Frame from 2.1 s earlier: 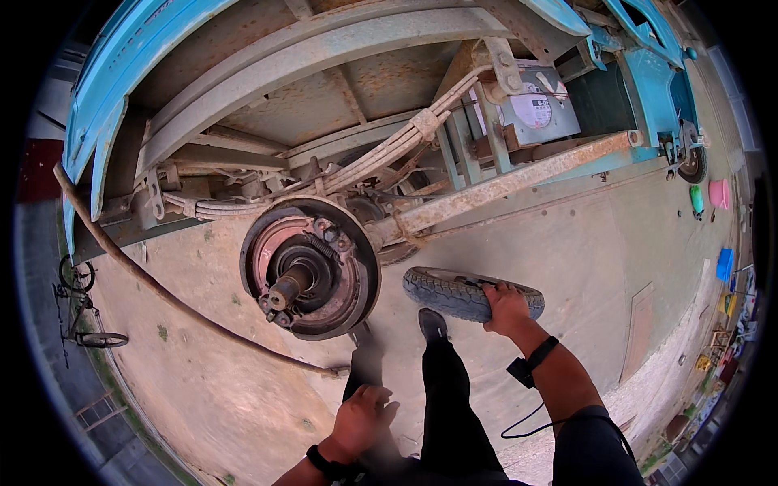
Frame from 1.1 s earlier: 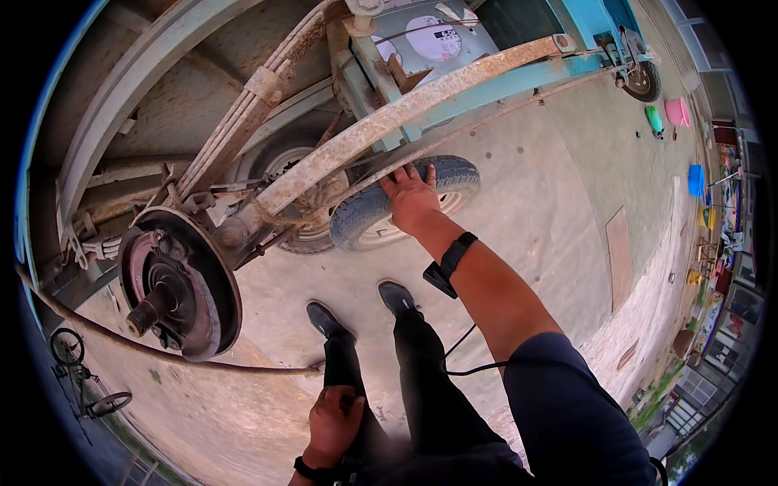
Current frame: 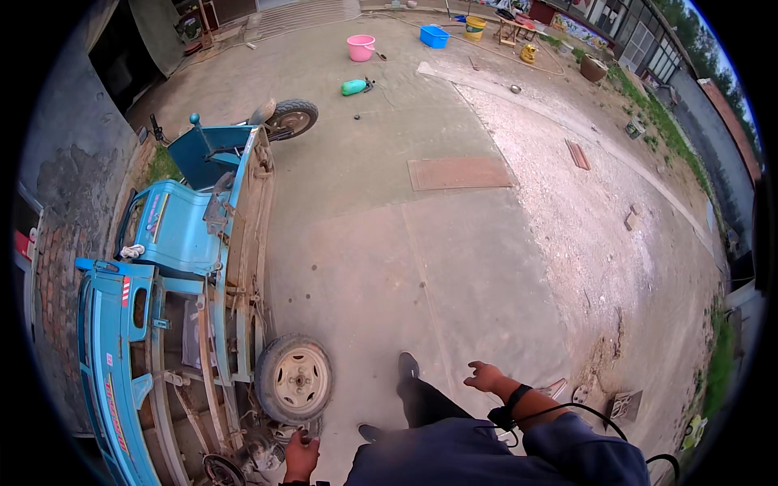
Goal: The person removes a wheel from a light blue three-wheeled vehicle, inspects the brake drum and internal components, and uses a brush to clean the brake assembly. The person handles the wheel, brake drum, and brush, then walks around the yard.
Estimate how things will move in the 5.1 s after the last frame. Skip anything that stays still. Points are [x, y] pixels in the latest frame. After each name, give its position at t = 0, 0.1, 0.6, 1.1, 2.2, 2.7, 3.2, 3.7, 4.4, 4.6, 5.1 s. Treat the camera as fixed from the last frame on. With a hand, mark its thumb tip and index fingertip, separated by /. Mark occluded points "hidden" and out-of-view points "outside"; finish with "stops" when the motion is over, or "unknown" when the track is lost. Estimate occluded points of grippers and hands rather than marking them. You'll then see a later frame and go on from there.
left hand: [318, 442]/[307, 435] [319, 420]/[309, 413] [313, 304]/[305, 301] [325, 166]/[319, 169] [342, 60]/[337, 65] [365, 43]/[359, 47] [375, 34]/[371, 39] [382, 30]/[379, 35] [418, 55]/[419, 59] [422, 62]/[424, 65] [414, 53]/[415, 57]
right hand: [465, 382]/[471, 365] [474, 369]/[480, 353] [472, 280]/[479, 271] [476, 227]/[484, 229] [449, 82]/[456, 87] [456, 61]/[462, 65] [427, 24]/[429, 26] [406, 23]/[404, 25] [388, 52]/[382, 53] [385, 57]/[382, 59] [398, 42]/[397, 44]

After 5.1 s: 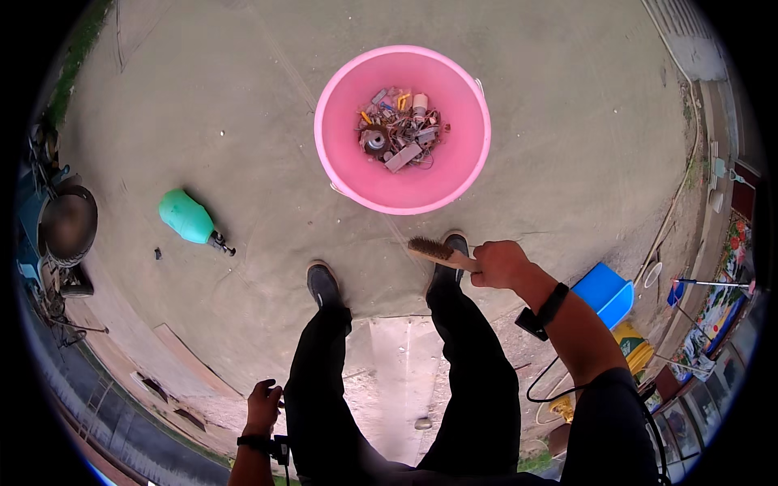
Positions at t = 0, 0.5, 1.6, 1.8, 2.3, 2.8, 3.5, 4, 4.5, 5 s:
wooden-handled wire brush: [445, 255] [230, 461] [180, 451] [165, 436] [121, 410] [115, 402] [65, 348] [53, 322] [60, 330] [57, 330]
left hand: [279, 389]/[275, 382] outside/[290, 474] [185, 451]/[190, 451] [170, 437]/[174, 437] [123, 412]/[127, 412] [115, 400]/[117, 400] [66, 353]/[68, 354] [58, 334]/[55, 331] stops
right hand: [475, 281]/[485, 266] outside/[306, 480] [83, 404]/[79, 389] [83, 397]/[80, 385] [73, 378]/[72, 369] [62, 361]/[61, 355] [56, 341]/[55, 334] stops

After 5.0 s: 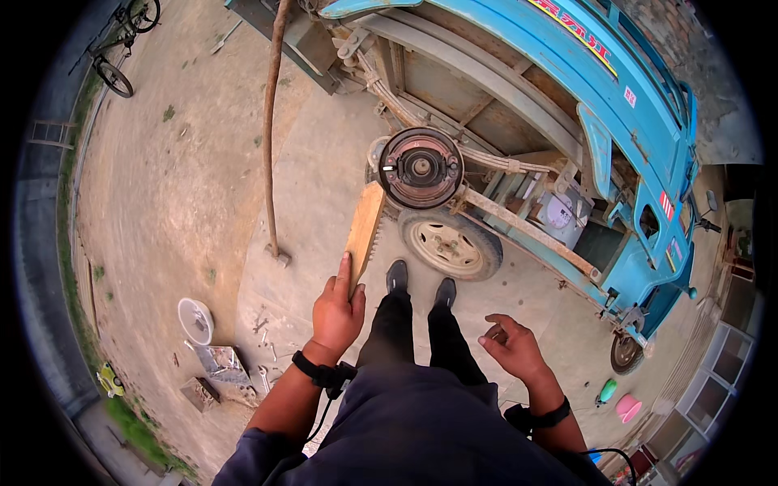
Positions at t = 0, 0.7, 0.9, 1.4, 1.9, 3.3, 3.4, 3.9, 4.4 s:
wooden-handled wire brush: [363, 233] [365, 188] [363, 213] [361, 192] [356, 197] [406, 273] [367, 253] [425, 278] [489, 282]
left hand: [359, 282]/[341, 245] [368, 249]/[349, 212] [362, 272]/[345, 235] [358, 253]/[343, 213] [342, 246]/[336, 203] [403, 315]/[381, 285] [386, 301]/[359, 274] [428, 333]/[411, 301] [471, 337]/[458, 298]
right hand: [482, 341]/[489, 321] [489, 342]/[495, 322] [486, 345]/[492, 325] [482, 349]/[488, 329] [479, 346]/[486, 326] [485, 347]/[489, 326] [488, 346]/[492, 325] [491, 348]/[496, 327] [476, 317]/[475, 302]

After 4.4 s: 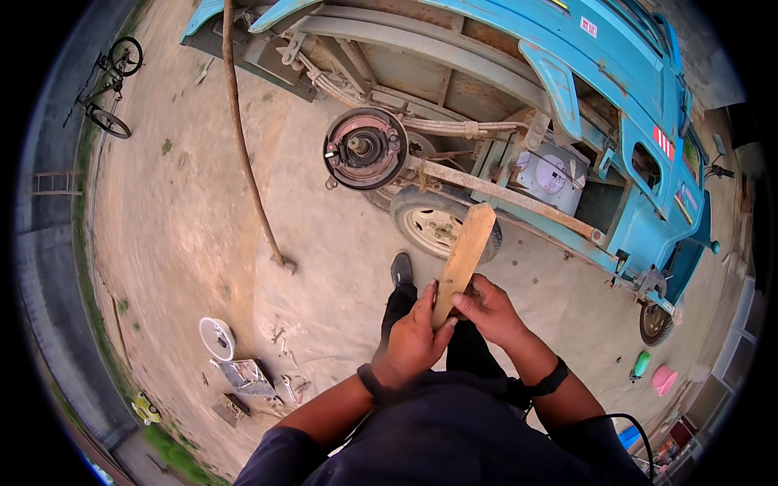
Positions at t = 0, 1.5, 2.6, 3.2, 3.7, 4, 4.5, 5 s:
wooden-handled wire brush: [464, 259] [410, 145] [373, 153] [336, 197] [367, 113] [268, 146] [287, 122] [263, 193]
left hand: [452, 321]/[429, 280] [433, 192]/[424, 193] [353, 219]/[339, 223] [311, 241]/[297, 241] [327, 147]/[308, 142] [249, 180]/[238, 177] [258, 161]/[256, 168] [251, 237]/[258, 245]
right hand: [455, 298]/[455, 282] [489, 287]/[492, 266] [497, 296]/[498, 274] [498, 299]/[500, 279] [489, 303]/[493, 282] [487, 306]/[492, 288] [479, 307]/[485, 286] [479, 300]/[485, 279]

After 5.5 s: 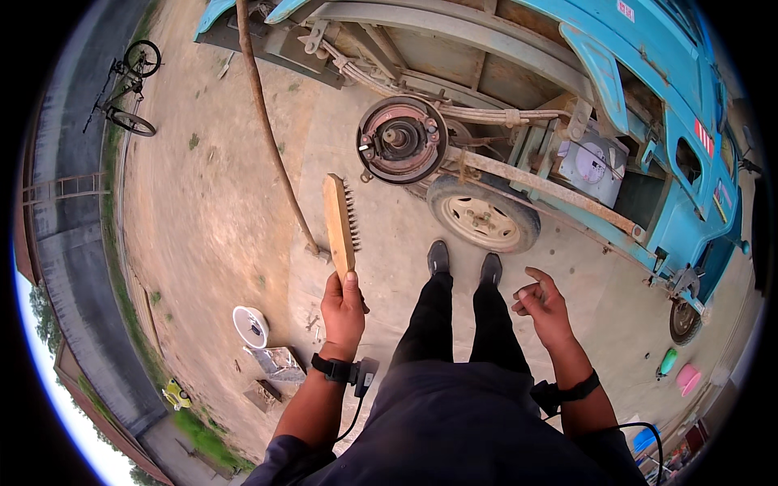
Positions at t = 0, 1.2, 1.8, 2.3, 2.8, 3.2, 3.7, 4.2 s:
wooden-handled wire brush: [339, 226] [393, 226] [289, 208] [410, 78] [349, 97] [348, 93] [316, 256] [523, 193]
left hand: [351, 273]/[356, 271] [351, 272]/[335, 254] [281, 254]/[271, 239] [359, 92]/[360, 66] [301, 128]/[305, 110] [307, 127]/[308, 108] [292, 271]/[292, 257] [491, 282]/[484, 236]
right hand: [522, 292]/[526, 270] [533, 296]/[538, 274] [527, 299]/[532, 277] [532, 307]/[539, 289] [517, 300]/[526, 283] [510, 286]/[520, 266] [497, 290]/[505, 268] [490, 247]/[502, 225]

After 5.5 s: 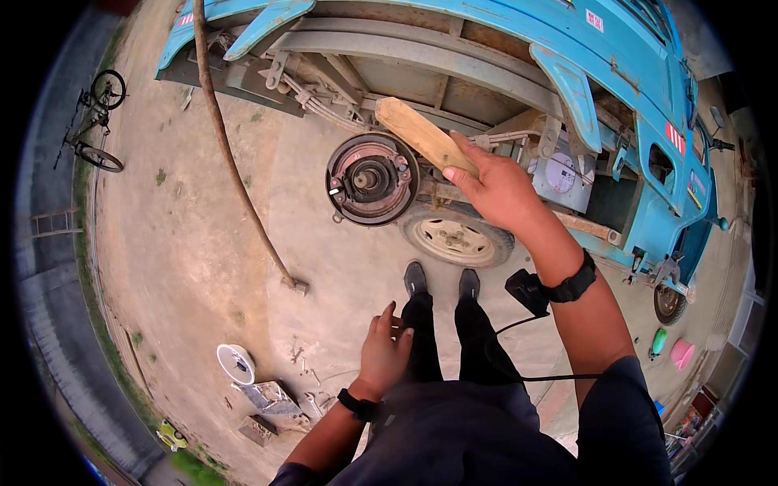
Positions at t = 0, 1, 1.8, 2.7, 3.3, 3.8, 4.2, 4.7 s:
wooden-handled wire brush: [425, 137] [448, 241] [459, 273] [342, 292] [337, 278] [290, 221] [286, 186] [307, 178]
left hand: [410, 333]/[392, 304] [420, 335]/[404, 307] [397, 282]/[388, 270] [353, 301]/[372, 295] [361, 296]/[372, 290] [313, 248]/[313, 252] [291, 223]/[290, 226] [298, 218]/[295, 220]
right hand: [457, 175]/[464, 138] [476, 275]/[483, 231] [475, 317]/[486, 274] [382, 346]/[380, 291] [387, 340]/[383, 283] [395, 241]/[408, 243] [408, 217]/[403, 246] [399, 215]/[397, 246]

